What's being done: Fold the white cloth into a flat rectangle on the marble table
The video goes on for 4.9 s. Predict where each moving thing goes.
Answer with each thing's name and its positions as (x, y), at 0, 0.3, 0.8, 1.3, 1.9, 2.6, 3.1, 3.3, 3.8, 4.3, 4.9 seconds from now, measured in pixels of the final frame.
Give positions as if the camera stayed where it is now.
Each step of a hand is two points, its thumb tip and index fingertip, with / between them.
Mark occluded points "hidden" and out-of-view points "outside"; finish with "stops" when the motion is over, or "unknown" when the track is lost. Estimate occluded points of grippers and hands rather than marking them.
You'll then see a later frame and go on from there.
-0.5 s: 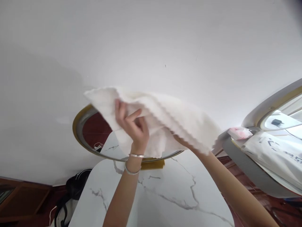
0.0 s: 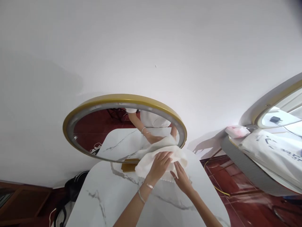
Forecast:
white cloth: (159, 161) (159, 173) (158, 186) (163, 201) (167, 199) (196, 205) outside (206, 222) (182, 200) (180, 183) (180, 181)
left hand: (169, 160)/(172, 161) (148, 186)/(151, 186) (154, 211)/(149, 204) (182, 203)/(184, 204) (178, 226)/(176, 218) (146, 207)/(146, 201) outside (158, 181)/(163, 178) (167, 180)/(167, 169) (168, 158)/(166, 153) (173, 196)/(173, 183)
right hand: (173, 170)/(173, 160) (178, 174)/(183, 162) (181, 194)/(170, 182) (189, 204)/(185, 200) (194, 215)/(191, 210) (249, 183)/(246, 178) (278, 209)/(278, 207) (232, 174)/(231, 168) (186, 182)/(184, 172) (174, 157)/(177, 149) (185, 194)/(188, 182)

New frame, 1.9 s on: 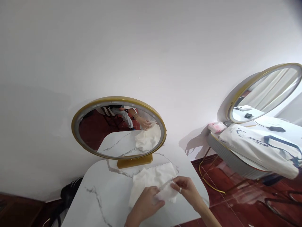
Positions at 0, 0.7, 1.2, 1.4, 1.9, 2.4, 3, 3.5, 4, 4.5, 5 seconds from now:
white cloth: (153, 180) (167, 170) (183, 199) (181, 190) (171, 189) (170, 176) (171, 174) (171, 166) (175, 180) (177, 172) (179, 191)
left hand: (162, 201)/(162, 196) (132, 173)/(132, 173) (136, 187)/(140, 199) (145, 164)/(150, 164) (159, 173)/(158, 164) (160, 155)/(158, 152) (165, 189)/(163, 176) (163, 166)/(165, 158) (171, 196)/(169, 183) (170, 183)/(170, 171) (165, 171)/(162, 161)
right hand: (171, 186)/(172, 186) (202, 151)/(204, 151) (222, 167)/(226, 169) (199, 153)/(202, 151) (174, 173)/(173, 166) (165, 154)/(168, 147) (175, 186)/(176, 174) (174, 164)/(174, 156) (185, 191)/(188, 178) (184, 178)/(184, 168) (185, 187)/(186, 174)

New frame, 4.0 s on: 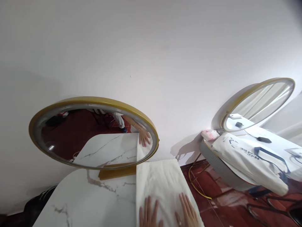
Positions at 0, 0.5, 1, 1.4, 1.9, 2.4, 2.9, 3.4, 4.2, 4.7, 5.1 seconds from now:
white cloth: (164, 194) (167, 185) (167, 209) (154, 213) (136, 213) (149, 210) outside (108, 226) outside (82, 211) (77, 224)
left hand: (158, 214)/(157, 199) (158, 198)/(159, 184) (154, 184)/(152, 172) (140, 185)/(134, 174) (123, 189)/(126, 176) (157, 185)/(155, 171) (121, 194)/(122, 178) outside/(105, 223) outside (86, 182)/(86, 173) (85, 194)/(81, 183)
right hand: (174, 207)/(178, 193) (174, 193)/(174, 180) (174, 203)/(177, 188) (157, 220)/(157, 199) outside/(126, 222) unknown

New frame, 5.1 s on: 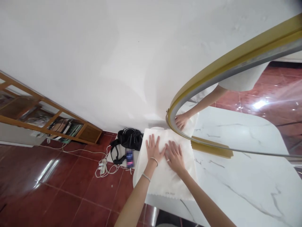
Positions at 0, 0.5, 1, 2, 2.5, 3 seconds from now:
white cloth: (165, 165) (162, 154) (161, 177) (177, 165) (176, 167) (233, 190)
left hand: (164, 145)/(159, 135) (155, 135)/(151, 128) (143, 183)/(139, 173) (163, 173)/(163, 165) (155, 154)/(151, 149) (241, 188)/(278, 189)
right hand: (167, 152)/(166, 143) (164, 138)/(166, 131) (149, 202)/(146, 179) (169, 185)/(168, 174) (172, 189)/(168, 181) (210, 188)/(226, 176)

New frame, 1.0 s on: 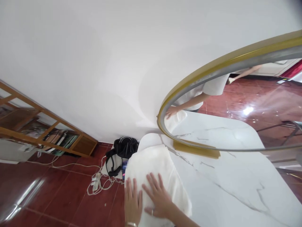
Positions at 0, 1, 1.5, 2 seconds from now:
white cloth: (157, 183) (173, 170) (171, 172) (211, 177)
left hand: (139, 191)/(135, 180) (159, 179)/(159, 170) (150, 160)/(147, 155) (208, 167)/(231, 164)
right hand: (145, 211)/(142, 185) (165, 192)/(164, 181) (169, 195)/(165, 188) (198, 184)/(209, 170)

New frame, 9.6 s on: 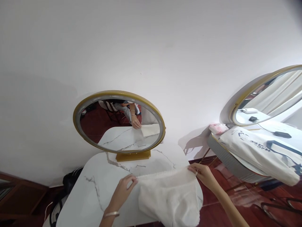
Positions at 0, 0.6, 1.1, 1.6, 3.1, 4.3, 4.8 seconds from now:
white cloth: (170, 195) (169, 165) (175, 187) (170, 182) (165, 173) (173, 172) (171, 184)
left hand: (138, 180)/(137, 185) (129, 182)/(130, 182) (140, 165)/(142, 168) (152, 177)/(155, 174) (158, 184)/(157, 171) (165, 174)/(165, 163) (162, 186)/(162, 174)
right hand: (189, 168)/(188, 171) (226, 178)/(221, 174) (200, 156)/(198, 157) (179, 182)/(177, 174) (168, 185)/(169, 173) (177, 174)/(176, 163) (175, 186)/(175, 174)

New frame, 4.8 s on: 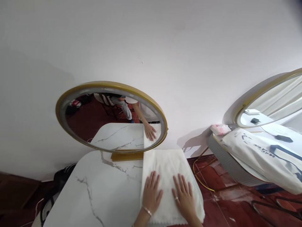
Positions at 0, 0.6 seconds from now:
white cloth: (169, 186) (161, 187)
left hand: (159, 188)/(160, 175) (149, 168)/(146, 157)
right hand: (173, 188)/(174, 176) (164, 195)/(166, 182)

